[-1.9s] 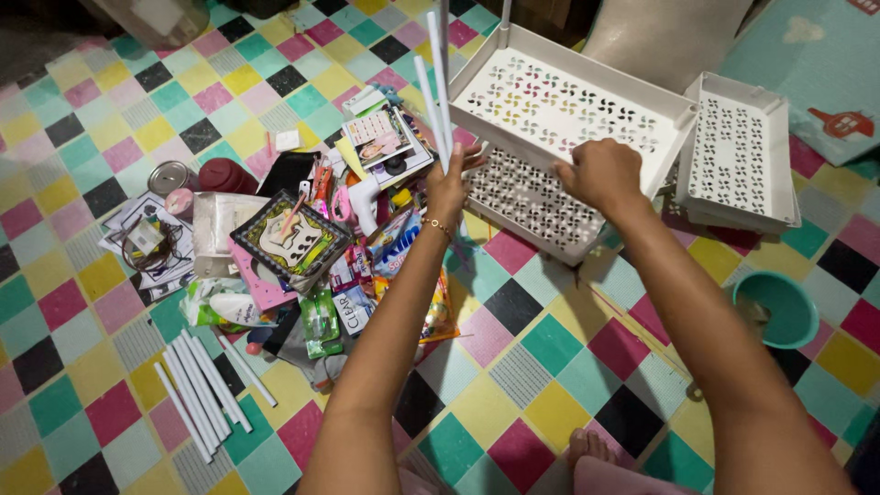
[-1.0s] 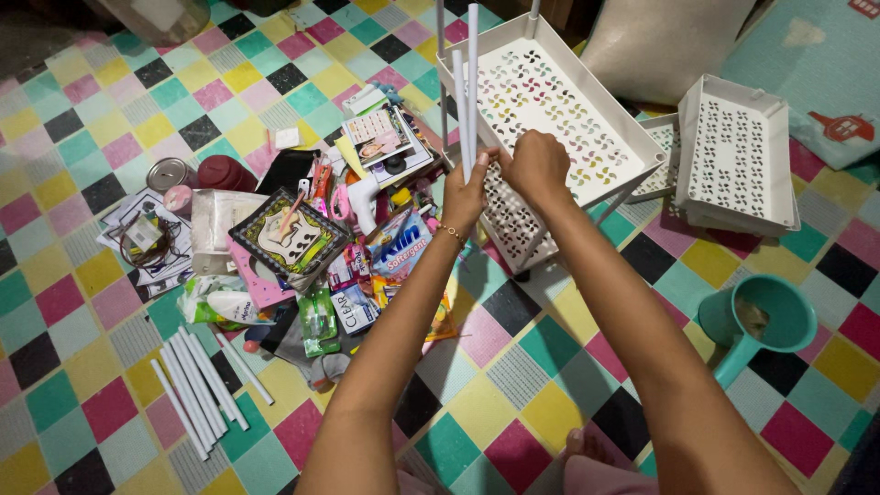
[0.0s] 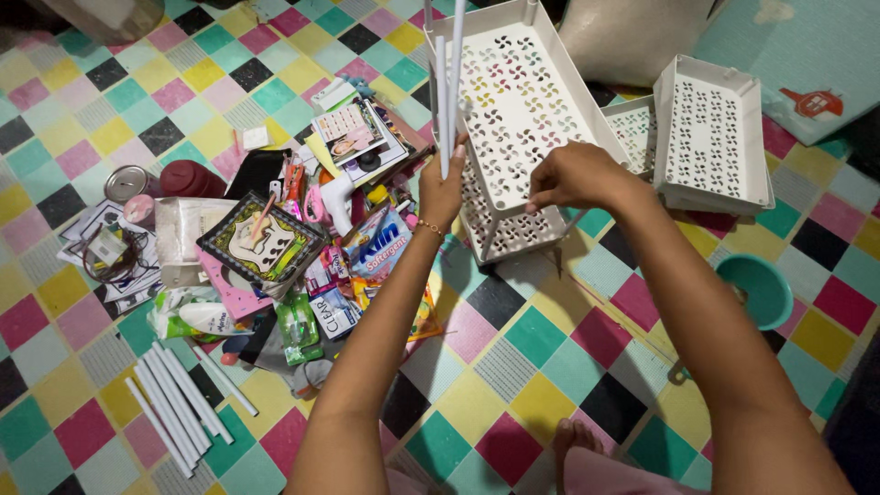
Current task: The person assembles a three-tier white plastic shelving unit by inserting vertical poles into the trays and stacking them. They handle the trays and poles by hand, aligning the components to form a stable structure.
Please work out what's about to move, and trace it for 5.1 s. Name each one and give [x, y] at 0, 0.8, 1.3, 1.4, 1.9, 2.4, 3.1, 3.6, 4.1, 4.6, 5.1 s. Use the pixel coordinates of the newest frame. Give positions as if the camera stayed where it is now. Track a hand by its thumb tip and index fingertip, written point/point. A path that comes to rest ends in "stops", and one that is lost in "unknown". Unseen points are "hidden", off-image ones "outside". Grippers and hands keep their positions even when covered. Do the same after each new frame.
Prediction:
white plastic pole: [455, 76] [493, 86] [529, 94] [535, 98] [568, 116] [536, 126] [531, 134] [529, 132] [518, 134] [531, 129] [531, 129]
white plastic pole: [443, 104] [474, 94] [505, 97] [509, 97] [457, 110] [469, 134] [455, 139] [456, 138] [457, 138] [427, 109] [452, 105]
left hand: [461, 150]/[464, 137] [481, 152]/[505, 149] [497, 160]/[518, 181] [502, 161]/[523, 185] [469, 156]/[477, 170] [495, 174]/[494, 193] [495, 176]/[490, 196] [497, 176]/[493, 194] [491, 173]/[492, 187] [454, 147]/[463, 161] [443, 110]/[480, 123]
right hand: [531, 212]/[538, 200] [506, 153]/[510, 142] [504, 177]/[504, 158] [506, 180]/[507, 161] [526, 179]/[525, 164] [511, 194]/[508, 176] [507, 198]/[504, 184] [505, 198]/[508, 183] [523, 201]/[513, 176] [535, 193]/[540, 197] [523, 192]/[515, 187]

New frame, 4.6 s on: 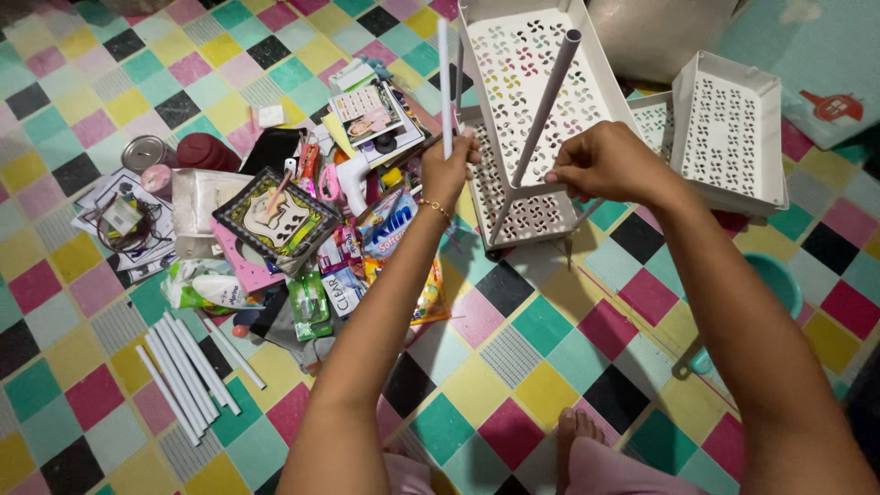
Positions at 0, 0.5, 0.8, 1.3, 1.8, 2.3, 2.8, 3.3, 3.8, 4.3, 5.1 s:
white plastic shelving unit: [533, 121] [535, 109] [550, 111] [537, 108] [550, 114] stops
white plastic pole: [445, 91] [480, 80] [540, 69] [673, 57] [709, 70] [733, 73] [752, 70] [756, 81] [744, 89] [742, 83] [737, 83]
left hand: [470, 130]/[477, 145] [470, 84]/[505, 99] [539, 92]/[567, 75] [640, 133]/[660, 97] [607, 181]/[620, 153] [662, 183]/[642, 150] [652, 198]/[646, 203] [657, 238]/[647, 229] [653, 205]/[643, 180] [627, 200]/[637, 194] [609, 181]/[601, 184]
right hand: [552, 177]/[556, 181] [544, 171]/[535, 166] [554, 171]/[541, 150] [618, 158]/[611, 133] [664, 147]/[660, 128] [670, 139]/[661, 124] [680, 127]/[678, 108] [685, 138]/[679, 127] [685, 146]/[674, 133] [682, 141]/[680, 124] [675, 152]/[672, 136]

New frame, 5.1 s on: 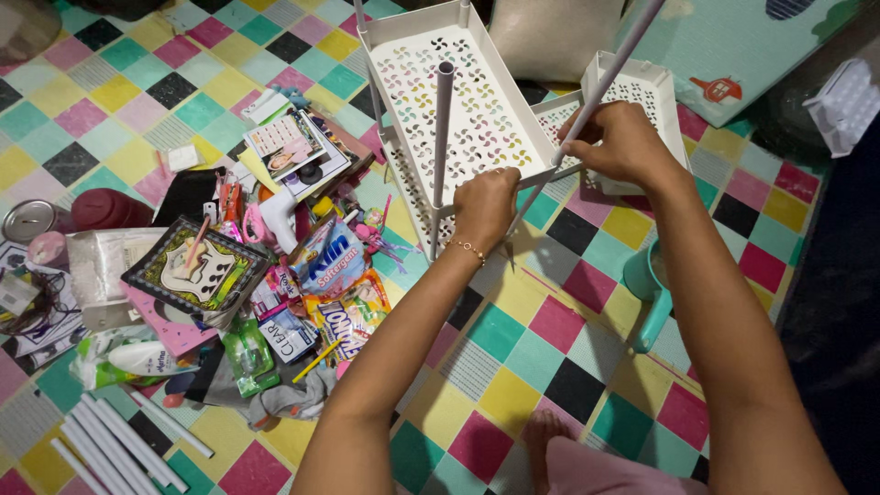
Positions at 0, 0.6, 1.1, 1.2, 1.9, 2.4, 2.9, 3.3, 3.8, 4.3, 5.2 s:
white plastic shelving unit: [454, 131] [454, 135] [451, 127] [454, 126] [449, 125] [447, 125] [446, 131] [446, 129] [443, 126] [472, 108] [461, 124]
white plastic pole: [608, 80] [611, 82] [612, 82] [613, 85] [597, 72] [608, 71] [597, 75] [600, 70] [591, 67] [613, 80] [593, 34]
white perforated plastic tray: [635, 110] [635, 110] [635, 110] [635, 110] [635, 110] [635, 110] [635, 110] [635, 110] [635, 110] [635, 110] [669, 81]
left hand: [518, 185]/[512, 189] [519, 186]/[515, 187] [520, 185]/[514, 188] [520, 187]/[515, 189] [517, 183]/[513, 182] [521, 180]/[514, 181] [521, 181]/[514, 183] [519, 182]/[514, 180] [513, 174]/[510, 177] [531, 173]/[543, 153] [600, 164]/[592, 155]
right hand: [569, 150]/[565, 135] [568, 155]/[566, 142] [559, 157]/[571, 148] [558, 158]/[570, 151] [548, 151]/[558, 141] [557, 143]/[563, 138] [548, 144]/[559, 134] [555, 143]/[556, 137] [549, 133]/[556, 127] [597, 135]/[598, 110] [633, 154]/[624, 163]

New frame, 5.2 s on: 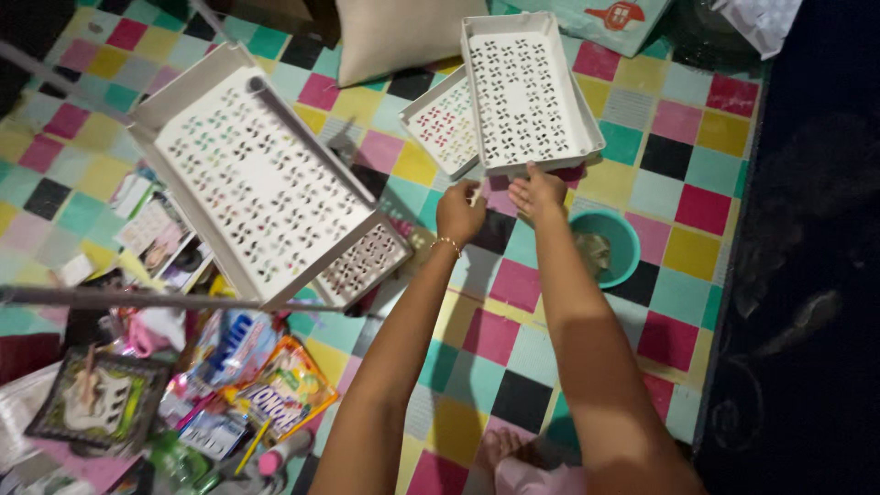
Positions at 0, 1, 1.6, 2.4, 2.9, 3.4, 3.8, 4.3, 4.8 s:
white perforated plastic tray: [528, 94] [520, 101] [515, 131] [413, 158] outside outside outside outside outside
left hand: [484, 197]/[475, 185] [478, 168]/[476, 181] [473, 195]/[475, 205] [392, 244]/[386, 193] [99, 306]/[150, 216] [13, 329]/[91, 256] [19, 319]/[93, 268] [30, 330]/[95, 264] [68, 318]/[114, 253]
right hand: [532, 161]/[528, 168] [578, 142]/[583, 150] [613, 164]/[615, 155] [752, 118]/[705, 84] [473, 71]/[441, 85] [332, 97]/[340, 104] [304, 117]/[303, 100] [307, 125]/[307, 108] [135, 347]/[91, 311]

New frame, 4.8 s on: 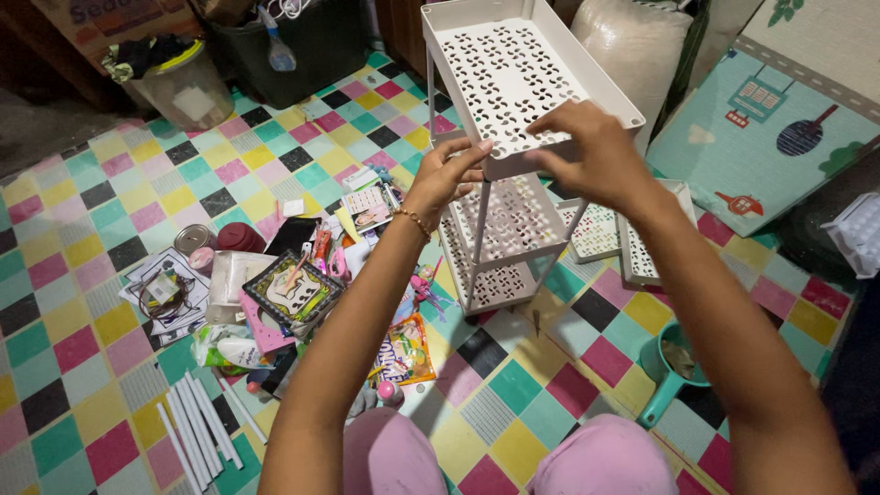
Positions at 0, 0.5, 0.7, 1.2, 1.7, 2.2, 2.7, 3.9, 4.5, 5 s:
white plastic shelving unit: [506, 227] [506, 227] [500, 224] [500, 226] [503, 222] [504, 226] [504, 220] [498, 192] stops
white plastic pole: [481, 223] [481, 223] [476, 222] [478, 224] [476, 225] [476, 226] [477, 222] [441, 193] stops
white plastic pole: [576, 217] [576, 217] [576, 217] [576, 217] [576, 217] [576, 217] [576, 217] [576, 217] [546, 203] [547, 202]
white perforated plastic tray: [523, 80] [515, 77] [516, 79] [517, 80] [514, 80] [517, 76] [515, 80] [505, 64] stops
left hand: [487, 147]/[475, 144] [469, 185]/[475, 176] [481, 189]/[488, 179] [480, 192]/[488, 183] [479, 194]/[485, 182] [477, 192]/[484, 179] [459, 157]/[490, 175] [414, 110]/[436, 130] [416, 111]/[431, 125] [418, 110]/[430, 125]
right hand: [535, 158]/[537, 132] [505, 163]/[504, 150] [504, 166]/[502, 153] [505, 169]/[504, 156] [503, 175]/[501, 160] [502, 174]/[502, 160] [628, 83]/[623, 68] [580, 106]/[561, 129] [576, 114]/[551, 136] [579, 114]/[561, 150]

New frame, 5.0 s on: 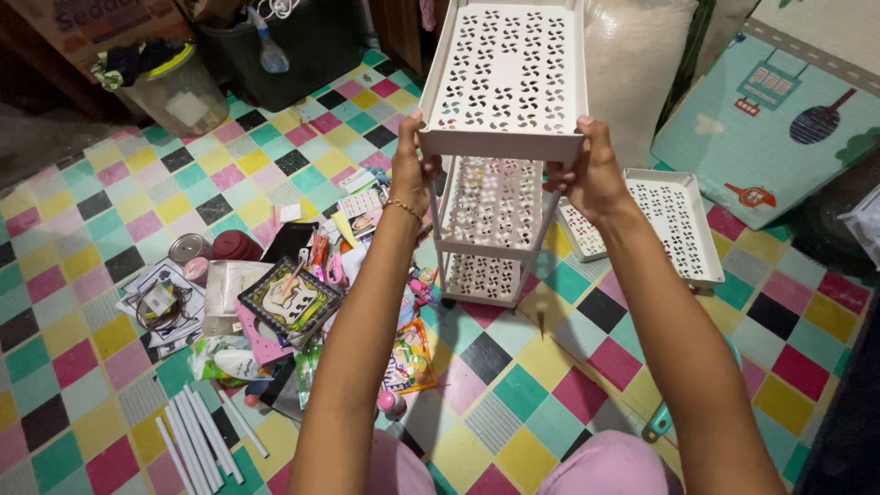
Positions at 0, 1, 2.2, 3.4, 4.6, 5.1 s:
white plastic shelving unit: [491, 206] [490, 208] [504, 198] [511, 176] [512, 198] [523, 224]
white plastic pole: [433, 206] [435, 209] [496, 218] [584, 192] [626, 171] [647, 172]
white plastic pole: [550, 209] [551, 211] [586, 194] hidden hidden hidden
white perforated plastic tray: [506, 71] [505, 73] [526, 69] [555, 61] [542, 74] [560, 95]
left hand: [416, 115]/[429, 129] [417, 122]/[430, 135] [510, 130]/[531, 149] [550, 154]/[549, 148] [440, 161]/[444, 150] [491, 189]/[492, 177]
right hand: [582, 120]/[563, 157] [589, 120]/[561, 146] [625, 116]/[651, 95] [598, 153]/[636, 106] [659, 122]/[689, 82] [500, 138]/[497, 131]

